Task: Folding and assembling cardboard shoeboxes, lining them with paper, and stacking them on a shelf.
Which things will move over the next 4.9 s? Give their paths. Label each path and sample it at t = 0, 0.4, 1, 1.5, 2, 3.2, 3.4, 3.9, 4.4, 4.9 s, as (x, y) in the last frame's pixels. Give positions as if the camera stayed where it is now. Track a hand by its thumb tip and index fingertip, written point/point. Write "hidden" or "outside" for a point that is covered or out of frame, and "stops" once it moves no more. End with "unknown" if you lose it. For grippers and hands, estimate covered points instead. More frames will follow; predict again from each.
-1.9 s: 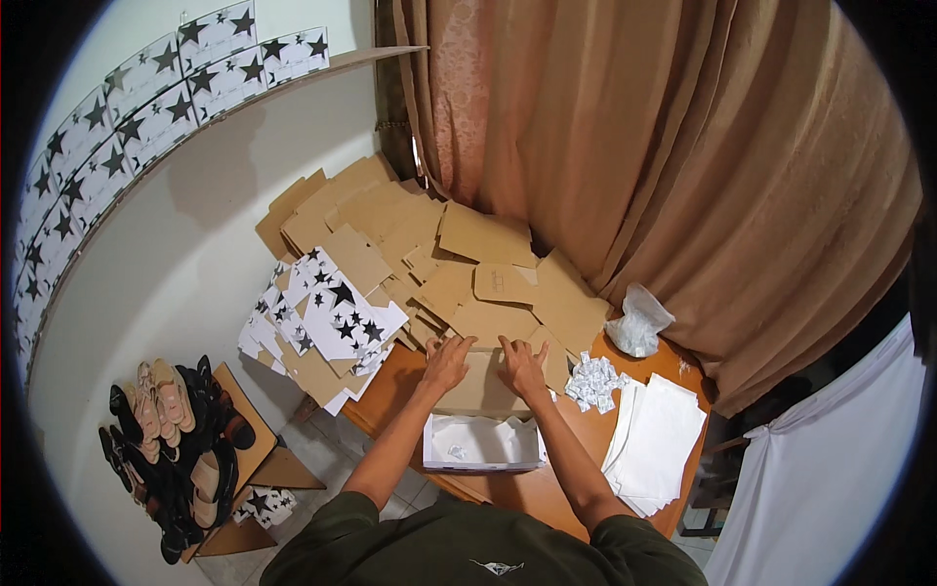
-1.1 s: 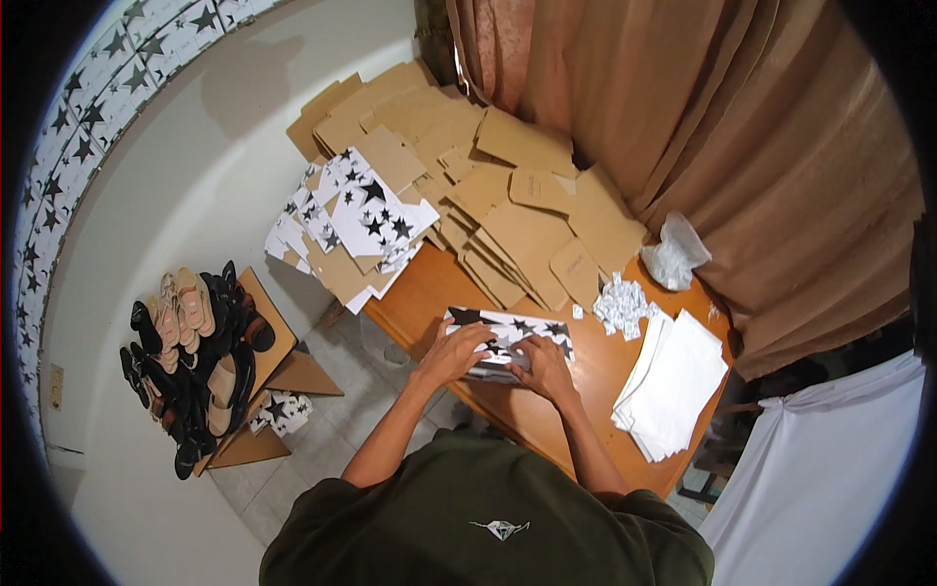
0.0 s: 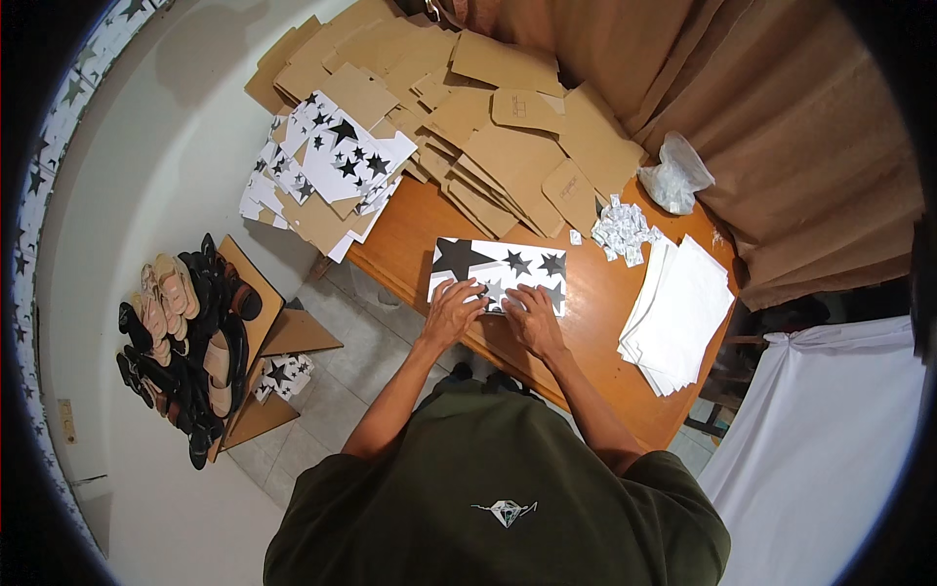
left hand: (479, 311)/(486, 301) (481, 316)/(488, 304) (486, 316)/(489, 308) (487, 315)/(489, 310) (485, 318)/(487, 309) (476, 316)/(485, 301) (476, 314)/(485, 298) (486, 316)/(491, 303) (486, 315)/(489, 302) (541, 354)/(527, 329)
right hand: (511, 317)/(505, 302) (510, 320)/(504, 303) (504, 325)/(502, 312) (505, 325)/(502, 313) (506, 324)/(498, 314) (504, 321)/(504, 304) (502, 319)/(504, 303) (503, 315)/(504, 305) (504, 318)/(504, 303) (562, 254)/(575, 230)

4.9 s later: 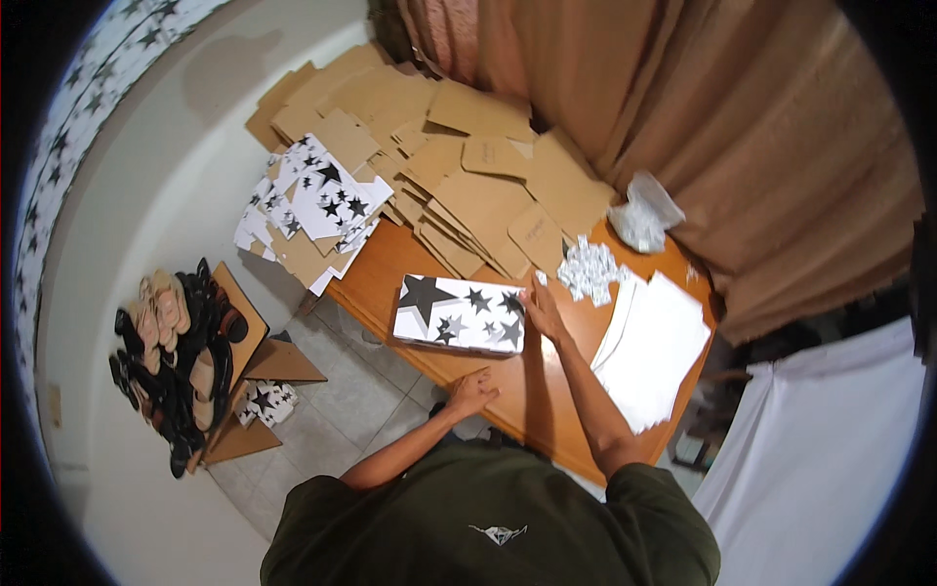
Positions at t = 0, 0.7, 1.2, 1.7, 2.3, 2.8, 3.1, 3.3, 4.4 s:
white shoebox with black stars, lined with paper: (460, 314) (449, 341) (362, 252) (223, 70) outside outside outside outside outside
left hand: (504, 392)/(492, 367) (476, 393)/(432, 378) (371, 329)/(334, 312) (250, 177)/(202, 149) (234, 37)/(201, 12) outside outside outside outside
right hand: (525, 295)/(540, 273) (488, 375)/(502, 320) (420, 295)/(446, 232) (309, 139)/(340, 66) (288, 11)/outside outside outside unknown

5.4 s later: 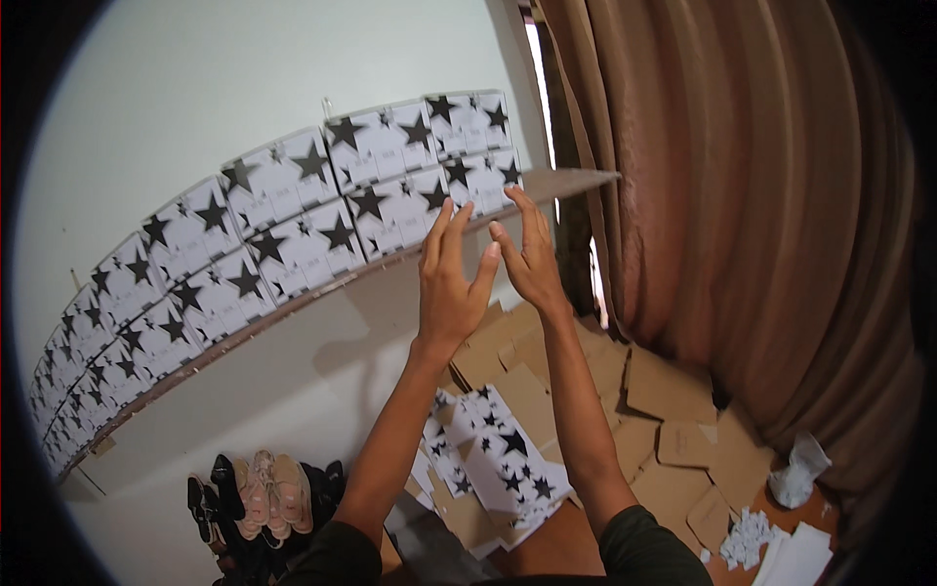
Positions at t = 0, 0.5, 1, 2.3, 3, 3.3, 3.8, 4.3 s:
white star-patterned folding shoebox blank: (512, 451) (512, 451) (512, 451) (519, 453) (584, 456) (672, 519) outside outside
left hand: (490, 250)/(468, 209) (493, 465)/(490, 441) (522, 518)/(521, 500) (496, 481)/(489, 471) (516, 486)/(510, 465) (593, 554)/(599, 528) outside outside
right hand: (492, 230)/(510, 191) (536, 461)/(553, 433) (549, 532)/(569, 516) (543, 486)/(546, 477) (631, 531)/(638, 526) outside unknown

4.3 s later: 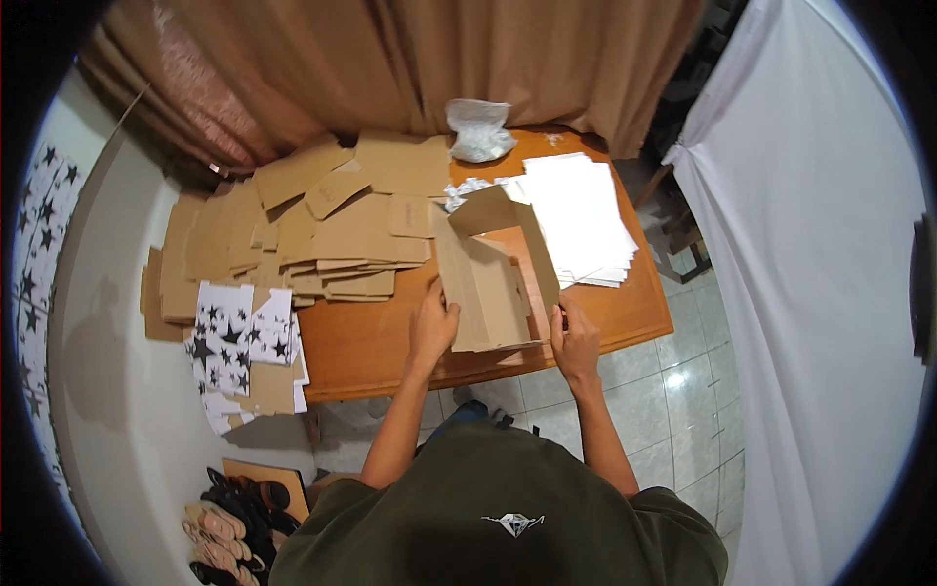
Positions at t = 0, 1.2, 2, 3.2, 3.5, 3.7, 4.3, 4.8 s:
white star-patterned folding shoebox blank: (495, 272) (486, 276) (485, 246) (479, 260) (475, 260) (479, 261) (485, 261) (477, 245)
left hand: (452, 303)/(447, 278) (467, 301)/(448, 288) (436, 276)/(427, 258) (460, 287)/(437, 249) (484, 283)/(448, 251) (478, 268)/(441, 242) (473, 237)/(465, 197) (461, 213)/(450, 192)
right hand: (558, 309)/(560, 299) (501, 303)/(526, 271) (523, 262)/(518, 259) (484, 280)/(512, 246) (479, 293)/(507, 248) (484, 296)/(506, 248) (492, 277)/(514, 227) (490, 283)/(510, 235)

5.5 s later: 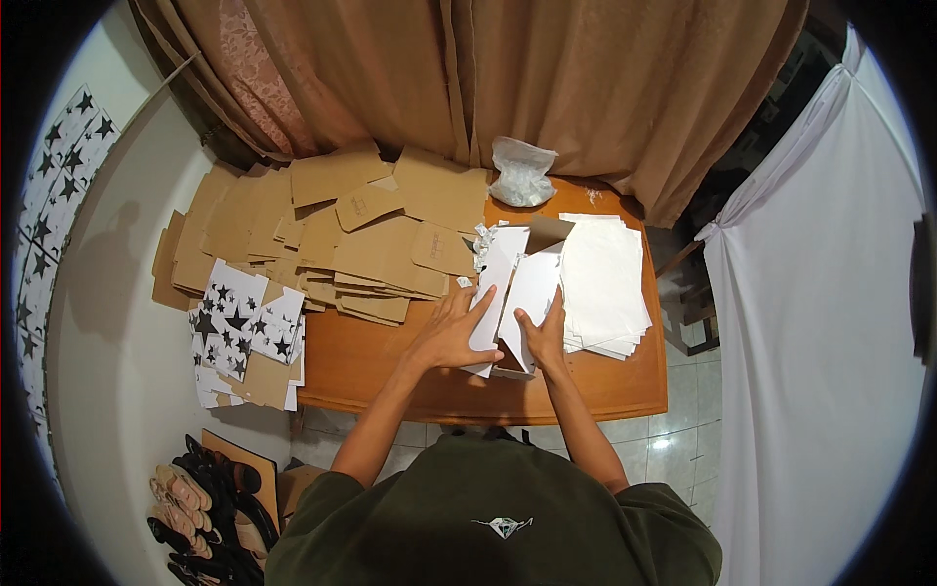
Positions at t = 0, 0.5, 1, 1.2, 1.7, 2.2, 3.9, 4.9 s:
white star-patterned folding shoebox blank: (515, 296) (504, 289) (509, 294) (505, 298) (502, 287) (492, 297) (473, 359) (469, 358)
left hand: (497, 356)/(491, 290) (500, 375)/(487, 282) (504, 366)/(496, 287) (508, 346)/(492, 284) (466, 322)/(484, 246) (481, 357)/(488, 260) (473, 388)/(494, 333) (465, 392)/(487, 340)
right hand: (515, 312)/(555, 283) (505, 312)/(543, 277) (510, 313)/(548, 273) (507, 313)/(542, 273) (520, 297)/(562, 284) (502, 312)/(544, 301) (508, 367)/(506, 344) (494, 375)/(509, 339)

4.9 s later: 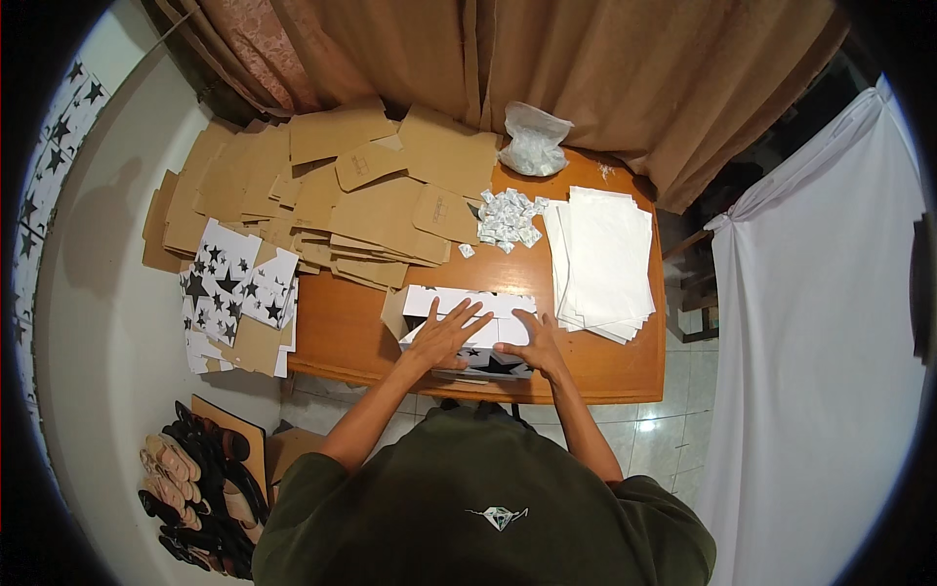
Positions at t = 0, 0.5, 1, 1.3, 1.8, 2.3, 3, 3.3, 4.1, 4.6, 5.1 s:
white star-patterned folding shoebox blank: (468, 331) (465, 330) (466, 330) (467, 331) (465, 334) (466, 335) (491, 239) (501, 212) (490, 316) (489, 309) (486, 302)
left hand: (463, 366)/(489, 314) (396, 299)/(374, 278) (416, 329)/(432, 305) (420, 331)/(435, 310) (426, 345)/(438, 325) (430, 336)/(421, 306) (440, 284)/(392, 240) (423, 271)/(394, 238) (416, 339)/(410, 316) (434, 288)/(433, 273) (456, 313)/(451, 304)
right hand: (493, 351)/(511, 314) (494, 351)/(513, 315) (493, 350)/(513, 314) (491, 350)/(513, 313) (491, 356)/(511, 318) (491, 356)/(511, 318) (556, 279)/(596, 247) (570, 272)/(583, 265) (549, 343)/(556, 326) (540, 341)/(549, 328) (534, 326)/(528, 335)

